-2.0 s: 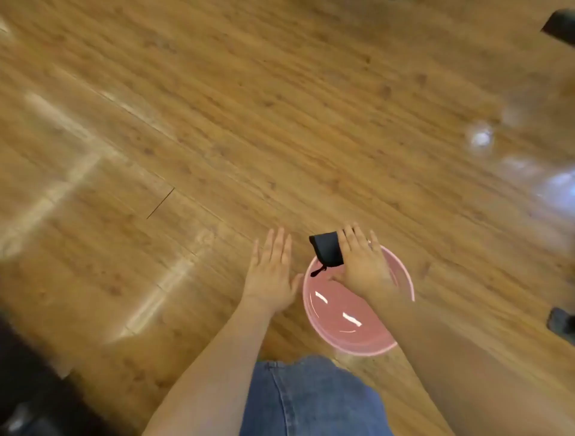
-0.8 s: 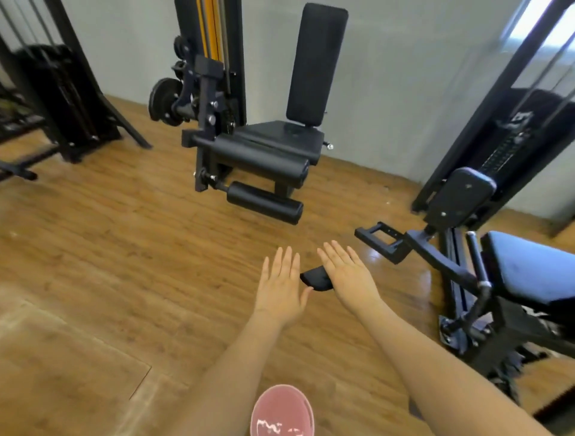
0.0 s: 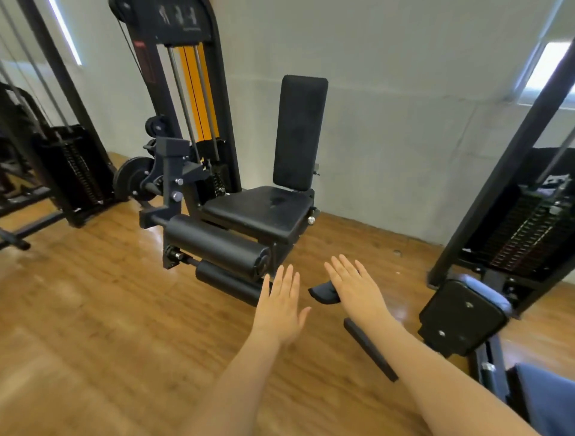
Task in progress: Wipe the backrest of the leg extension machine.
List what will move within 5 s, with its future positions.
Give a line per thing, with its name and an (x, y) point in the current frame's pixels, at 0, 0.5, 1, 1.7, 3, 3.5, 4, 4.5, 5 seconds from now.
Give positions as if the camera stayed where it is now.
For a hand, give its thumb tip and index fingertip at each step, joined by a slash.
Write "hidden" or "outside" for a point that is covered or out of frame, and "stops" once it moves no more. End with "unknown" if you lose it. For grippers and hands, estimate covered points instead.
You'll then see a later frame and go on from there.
dark gray towel: (328, 293) (338, 219) (333, 172) (319, 96) (309, 76) (306, 82) (300, 79) (310, 74) (300, 76)
left hand: (310, 300)/(295, 265) (324, 221)/(316, 200) (323, 170)/(316, 157) (313, 113)/(306, 103) (314, 94)/(297, 81) stops
right hand: (341, 283)/(326, 253) (349, 212)/(337, 194) (339, 166)/(328, 155) (328, 96)/(320, 84) (314, 80)/(307, 76) (308, 87)/(305, 77) (298, 80)/(293, 74) (312, 73)/(305, 72) (299, 78)/(294, 75)

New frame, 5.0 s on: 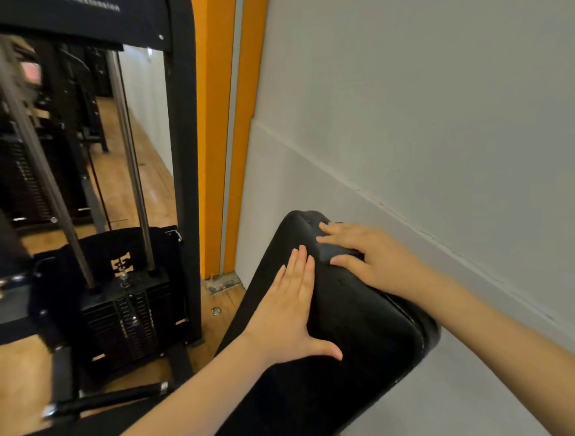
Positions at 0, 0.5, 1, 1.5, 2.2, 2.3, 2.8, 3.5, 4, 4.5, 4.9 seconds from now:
dark gray towel: (334, 248) (316, 221) (344, 231) (400, 305) (408, 256) (379, 257) (371, 251) (405, 310) (407, 308) (413, 330) (423, 374)
left hand: (348, 351)/(306, 251) (343, 346)/(305, 251) (344, 346)/(305, 248) (348, 347)/(306, 249) (353, 321)/(353, 226) (352, 321)/(350, 226) (347, 318)/(348, 225) (348, 321)/(346, 226) (346, 332)/(343, 229) (356, 371)/(353, 268) (359, 377)/(352, 271)
right hand: (325, 255)/(313, 231) (304, 232)/(295, 209) (336, 234)/(319, 215) (402, 337)/(383, 302) (421, 268)/(391, 254) (393, 263)/(367, 249) (379, 254)/(353, 238) (397, 364)/(385, 314) (403, 330)/(395, 296) (391, 340)/(395, 296) (415, 388)/(417, 351)

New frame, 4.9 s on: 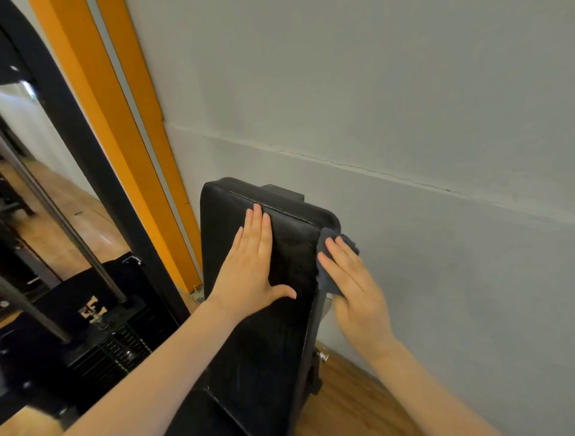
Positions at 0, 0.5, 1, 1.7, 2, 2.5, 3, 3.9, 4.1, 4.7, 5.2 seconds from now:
dark gray towel: (333, 259) (328, 279) (327, 274) (330, 234) (329, 266) (319, 226) (273, 227) (301, 222) (264, 215) (274, 208) (217, 195)
left hand: (302, 288)/(262, 208) (302, 289)/(265, 209) (302, 287)/(265, 207) (304, 288)/(267, 210) (301, 287)/(264, 208) (298, 285)/(260, 210) (294, 283)/(234, 225) (290, 276)/(224, 240) (288, 276)/(222, 241) (288, 278)/(224, 241) (287, 278)/(228, 240)
right hand: (331, 271)/(325, 245) (318, 298)/(317, 269) (321, 293)/(323, 260) (328, 271)/(312, 230) (338, 316)/(307, 273) (335, 260)/(302, 229) (278, 235)/(249, 218) (318, 263)/(288, 234) (259, 231)/(225, 212) (298, 241)/(263, 223) (218, 215)/(192, 200)

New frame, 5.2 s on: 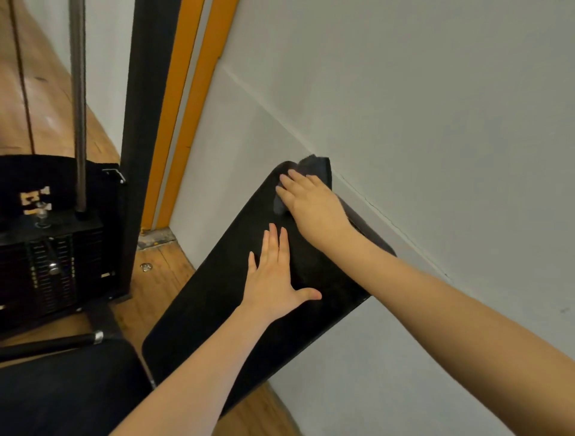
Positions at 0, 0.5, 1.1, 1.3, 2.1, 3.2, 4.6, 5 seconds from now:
dark gray towel: (304, 183) (368, 253) (366, 276) (360, 282) (328, 248) (302, 214) (339, 307) (394, 281)
left hand: (322, 289)/(280, 225) (320, 289)/(281, 225) (319, 291)/(282, 227) (294, 287)/(272, 222) (274, 273)/(251, 210) (271, 274)/(248, 215) (310, 301)/(324, 232) (310, 306)/(323, 232)
right hand: (293, 201)/(275, 173) (361, 290)/(345, 253) (351, 304)/(346, 265) (351, 305)/(341, 266) (327, 282)/(310, 249) (299, 248)/(287, 213) (323, 332)/(324, 291) (379, 293)/(387, 263)

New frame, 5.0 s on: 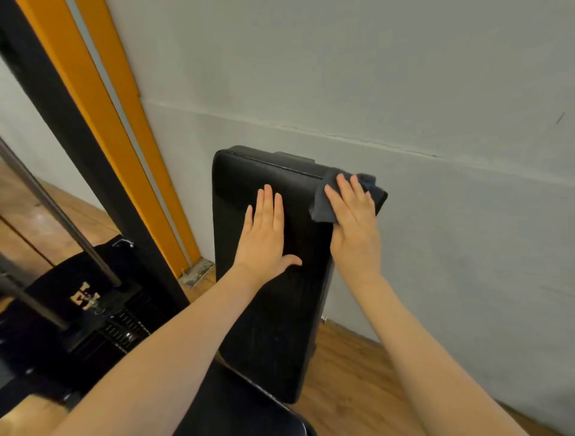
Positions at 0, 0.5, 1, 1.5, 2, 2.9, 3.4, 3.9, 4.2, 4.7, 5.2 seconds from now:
dark gray towel: (346, 196) (346, 228) (333, 261) (340, 227) (332, 208) (317, 248) (315, 243) (304, 242) (276, 171) (253, 214) (293, 231)
left hand: (304, 255)/(274, 191) (316, 267)/(281, 199) (324, 270)/(284, 205) (326, 270)/(284, 205) (307, 268)/(279, 206) (303, 277)/(264, 217) (303, 274)/(258, 221) (302, 275)/(242, 233) (298, 275)/(238, 239) (284, 274)/(228, 241) (285, 275)/(228, 243)
right hand: (340, 213)/(331, 184) (354, 240)/(352, 211) (338, 290)/(337, 250) (341, 259)/(328, 221) (325, 238)/(312, 203) (322, 280)/(297, 257) (322, 279)/(296, 253) (309, 275)/(286, 250) (273, 187)/(257, 173) (263, 237)/(238, 221) (305, 263)/(278, 238)

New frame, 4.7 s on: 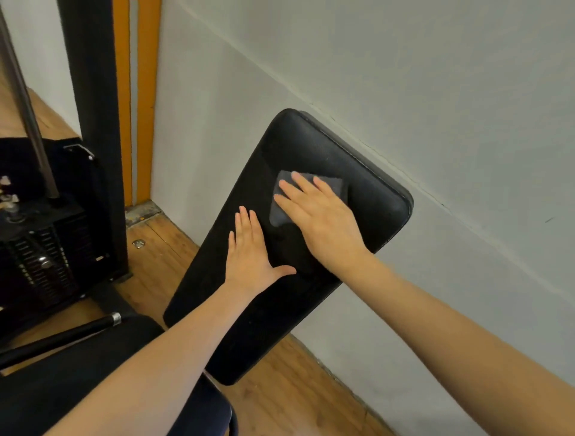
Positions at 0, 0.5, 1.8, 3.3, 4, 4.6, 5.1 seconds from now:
dark gray towel: (306, 195) (329, 227) (264, 171) (366, 256) (345, 260) (374, 235) (357, 278)
left hand: (298, 265)/(248, 208) (297, 266)/(249, 210) (292, 265)/(249, 208) (288, 290)/(254, 226) (287, 289)/(254, 227) (287, 289)/(254, 227) (310, 285)/(315, 217)
right hand: (305, 223)/(286, 196) (328, 264)/(309, 228) (249, 194)/(236, 168) (360, 270)/(361, 241) (342, 284)/(326, 255) (362, 255)/(357, 225) (360, 292)/(361, 268)

